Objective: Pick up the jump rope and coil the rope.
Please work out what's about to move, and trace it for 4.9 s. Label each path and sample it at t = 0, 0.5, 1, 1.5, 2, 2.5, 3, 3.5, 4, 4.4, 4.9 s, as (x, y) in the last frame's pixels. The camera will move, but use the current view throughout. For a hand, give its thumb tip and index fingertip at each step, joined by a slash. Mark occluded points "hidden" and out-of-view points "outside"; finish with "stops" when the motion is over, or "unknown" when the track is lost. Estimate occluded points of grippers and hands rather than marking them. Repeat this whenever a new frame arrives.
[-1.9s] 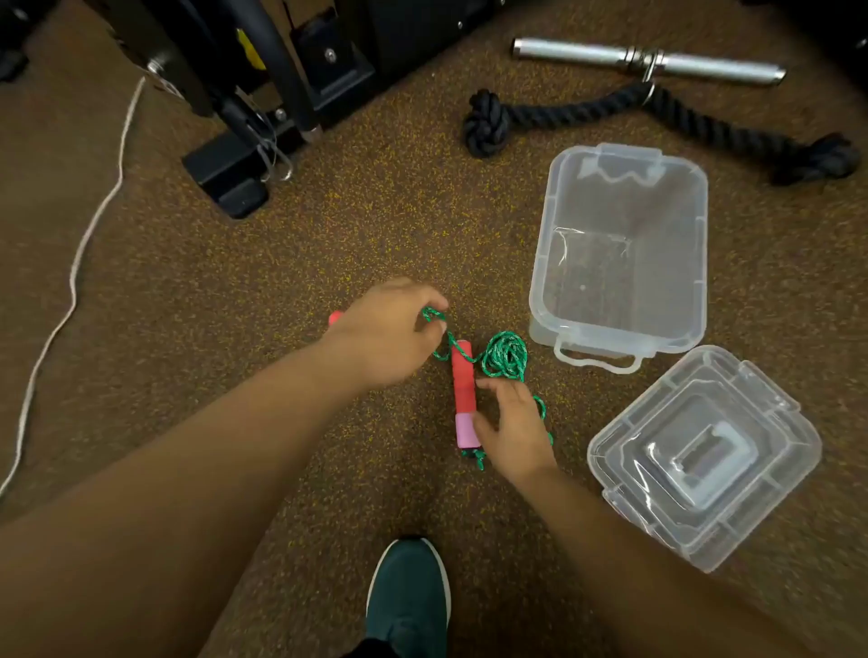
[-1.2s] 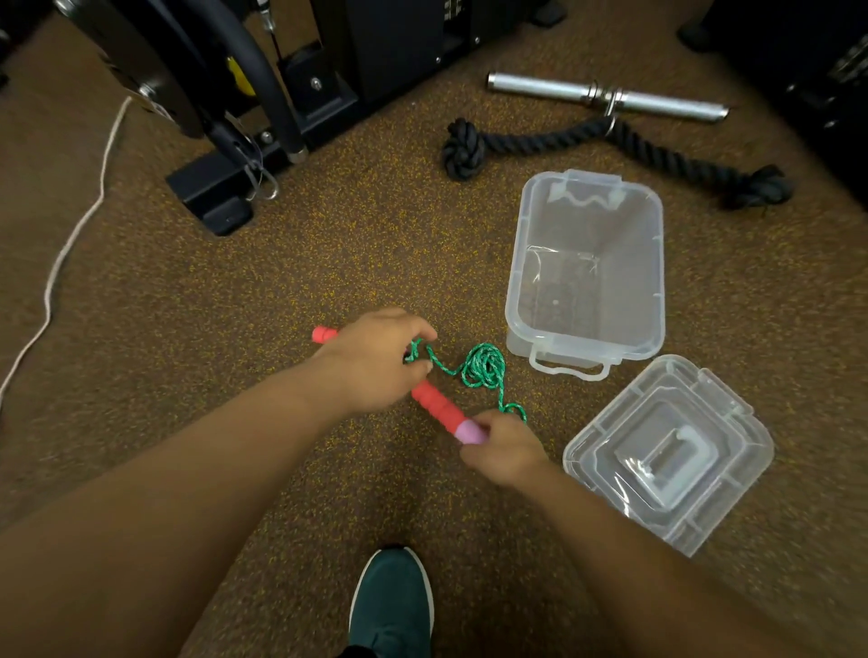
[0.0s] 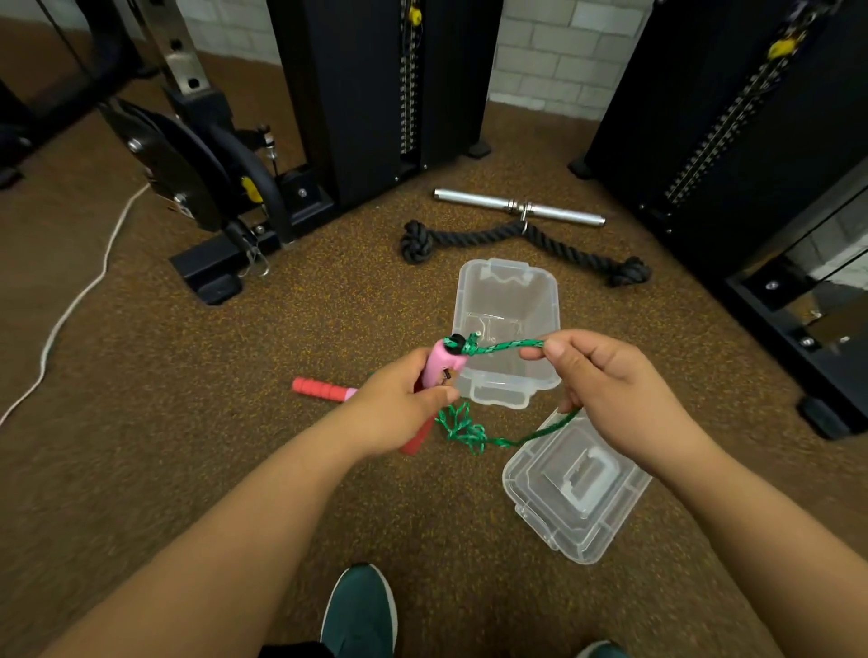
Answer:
green jump rope with red and pink handles: (442, 380) (480, 423) (485, 434) (441, 384) (447, 419) (457, 437) (466, 423) (474, 384) (468, 395) (457, 407) (439, 385)
left hand: (457, 391)/(461, 365) (442, 284)/(526, 390) (539, 348)/(582, 403) (453, 277)/(497, 286) (486, 316)/(516, 371) (531, 330)/(496, 381) (534, 332)/(534, 386) (494, 268)/(552, 275) (504, 315)/(533, 297) (523, 324)/(521, 366) (473, 271)/(468, 315)
right hand: (548, 342)/(519, 354) (492, 374)/(483, 365) (517, 345)/(502, 339) (494, 391)/(487, 412) (502, 362)/(496, 383) (506, 334)/(472, 379) (534, 349)/(524, 370) (533, 354)/(511, 374) (514, 380)/(513, 395) (563, 301)/(536, 317) (557, 312)/(525, 330)

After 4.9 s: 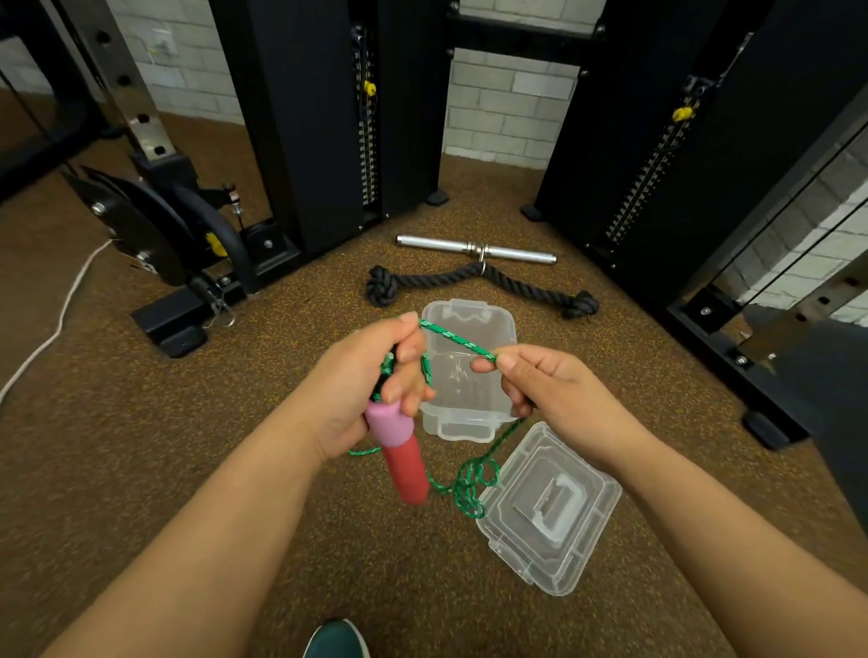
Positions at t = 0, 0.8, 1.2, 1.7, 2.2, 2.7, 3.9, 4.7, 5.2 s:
green jump rope with red and pink handles: (393, 426) (387, 390) (425, 437) (405, 421) (409, 418) (418, 423) (410, 440) (421, 418) (425, 450)
left hand: (419, 320)/(414, 361) (393, 312)/(412, 289) (473, 344)/(498, 441) (417, 306)/(462, 328) (427, 336)/(448, 311) (454, 341)/(482, 353) (445, 326)/(437, 371) (441, 335)/(467, 337) (481, 372)/(517, 428)
right hand: (497, 352)/(470, 370) (435, 431)/(440, 449) (488, 332)/(491, 376) (476, 368)/(471, 404) (440, 421)/(440, 449) (462, 373)/(452, 401) (459, 383)/(431, 374) (441, 420)/(447, 434) (505, 328)/(502, 367)

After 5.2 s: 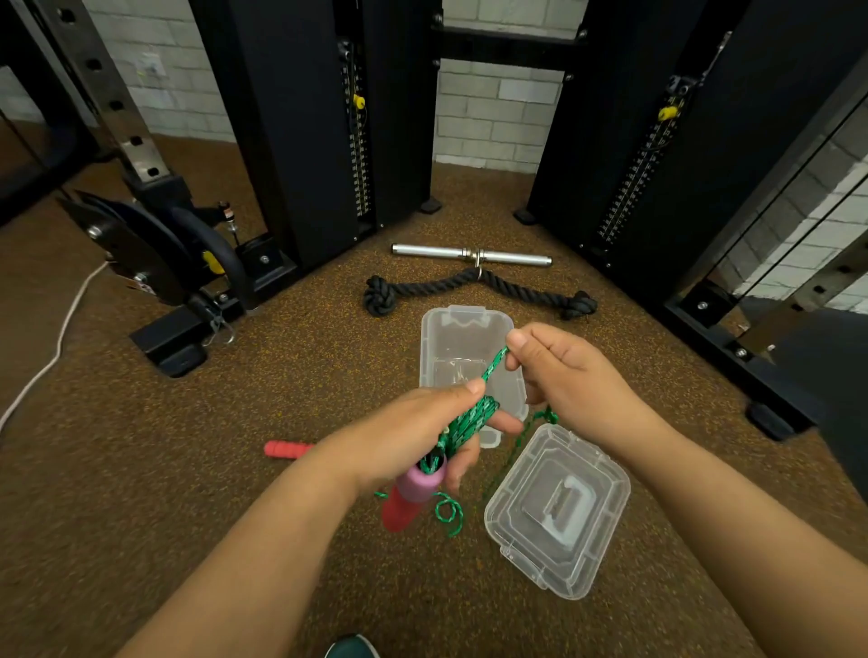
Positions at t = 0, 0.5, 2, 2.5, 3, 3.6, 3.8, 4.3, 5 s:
green jump rope with red and pink handles: (434, 459) (418, 411) (401, 404) (426, 431) (410, 454) (403, 402) (422, 393) (418, 465) (411, 407)
left hand: (486, 378)/(525, 431) (414, 313)/(472, 321) (399, 302)/(460, 326) (432, 344)/(483, 417) (467, 352)/(453, 405) (402, 305)/(458, 310) (422, 317)/(471, 317) (494, 374)/(508, 426) (400, 309)/(467, 322)
right hand: (507, 333)/(507, 372) (479, 392)/(484, 426) (476, 408)/(484, 448) (461, 396)/(458, 426) (499, 364)/(468, 379) (469, 426)/(473, 462) (441, 469)/(464, 477) (501, 346)/(494, 381) (492, 402)/(469, 422)

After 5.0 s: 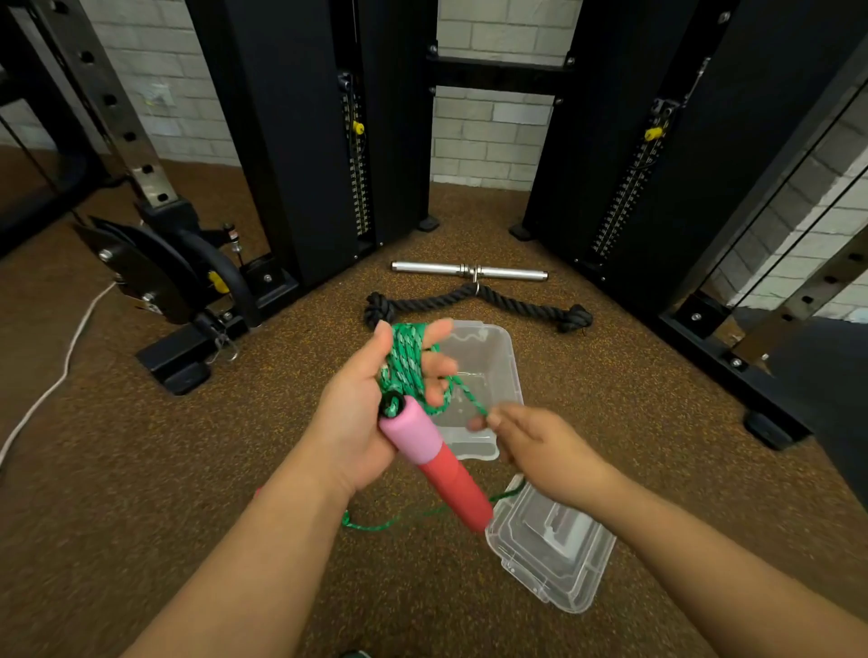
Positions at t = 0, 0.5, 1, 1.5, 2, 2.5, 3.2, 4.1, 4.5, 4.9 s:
green jump rope with red and pink handles: (408, 418) (429, 430) (413, 471) (412, 423) (424, 413) (428, 427) (423, 448) (432, 452) (439, 454) (423, 417)
left hand: (397, 324)/(460, 335) (420, 343)/(470, 442) (467, 369)/(473, 434) (405, 321)/(465, 351) (413, 334)/(473, 340) (433, 339)/(471, 433) (450, 350)/(444, 404) (467, 376)/(452, 423) (465, 362)/(487, 425) (398, 309)/(436, 344)
right hand: (486, 412)/(465, 431) (455, 405)/(455, 434) (500, 354)/(487, 389) (480, 403)/(466, 431) (452, 423)/(442, 449) (476, 374)/(474, 411) (495, 358)/(484, 379) (460, 403)/(442, 411) (472, 405)/(457, 424) (498, 384)/(475, 390)

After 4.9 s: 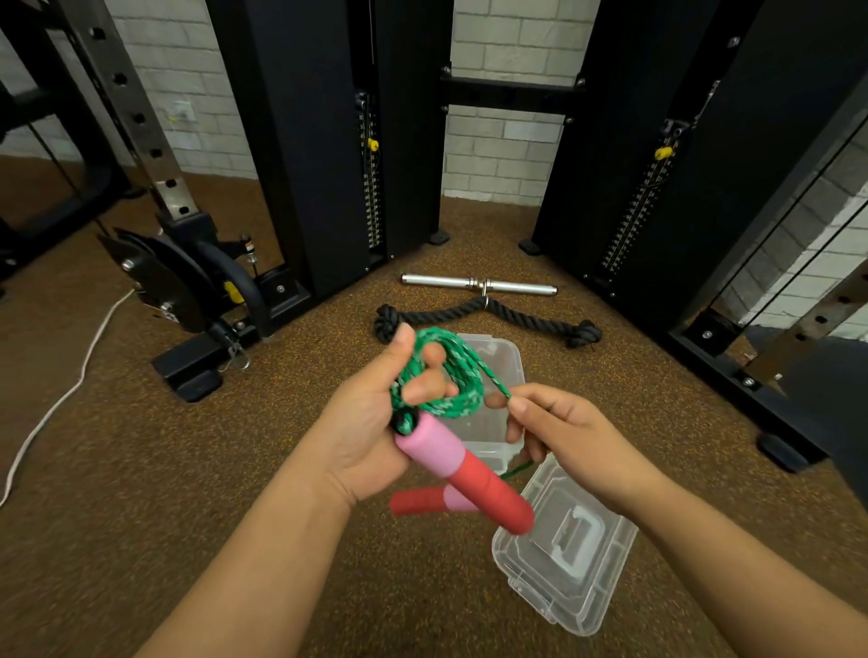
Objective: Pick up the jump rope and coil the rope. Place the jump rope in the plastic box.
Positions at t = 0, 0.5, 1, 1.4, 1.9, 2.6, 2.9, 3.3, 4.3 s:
green jump rope with red and pink handles: (434, 431) (409, 384) (469, 428) (488, 464) (459, 473) (472, 430) (467, 431) (468, 434) (486, 353)
left hand: (412, 324)/(449, 359) (399, 330)/(443, 347) (460, 369)/(470, 462) (489, 395)/(501, 443) (486, 379)/(461, 428) (450, 372)/(461, 372) (431, 379)/(441, 380) (425, 381)/(442, 381) (482, 320)/(485, 321)
right hand: (509, 400)/(485, 405) (468, 496)/(444, 471) (478, 410)/(485, 413) (513, 390)/(501, 381) (476, 419)/(449, 382) (463, 414)/(461, 362) (464, 500)/(459, 430) (487, 466)/(477, 451) (470, 386)/(481, 376)

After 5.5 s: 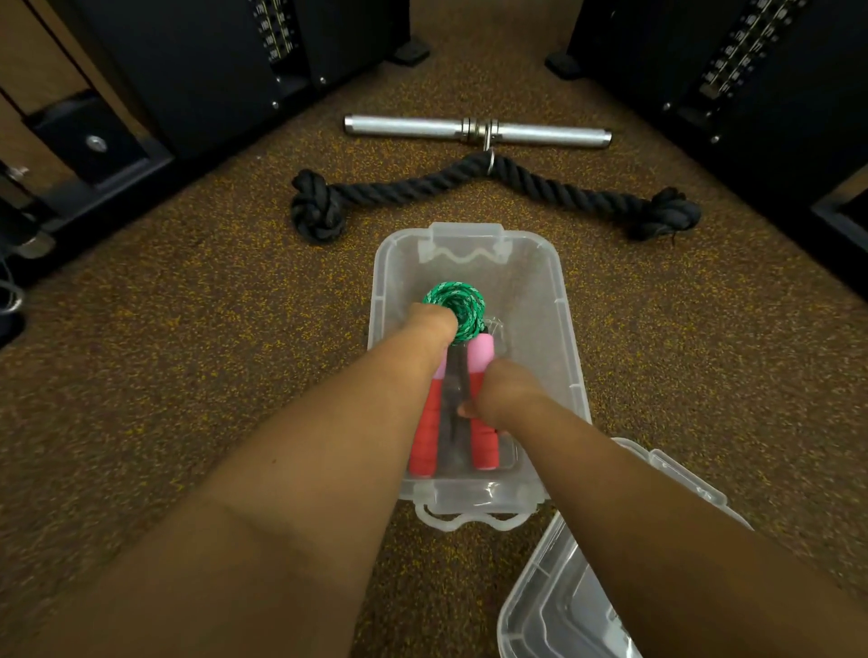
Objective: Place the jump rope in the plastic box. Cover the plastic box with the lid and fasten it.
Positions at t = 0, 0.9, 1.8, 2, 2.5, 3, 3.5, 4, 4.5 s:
clear plastic lid with handle: (610, 583) (610, 583) (600, 585) (591, 583) (598, 552) (686, 524) (627, 417) (461, 359) (471, 343)
left hand: (449, 317)/(441, 315) (482, 354)/(447, 356) outside/(657, 569) outside/(639, 584) outside/(677, 544) (782, 649)/(781, 539) (656, 506)/(597, 384) (396, 399)/(381, 351) (408, 392)/(392, 391)
right hand: (456, 412)/(485, 382) (470, 382)/(474, 369) outside outside outside/(741, 610) outside/(720, 621) (764, 570)/(741, 524) (578, 433)/(578, 405) (586, 390)/(575, 383)

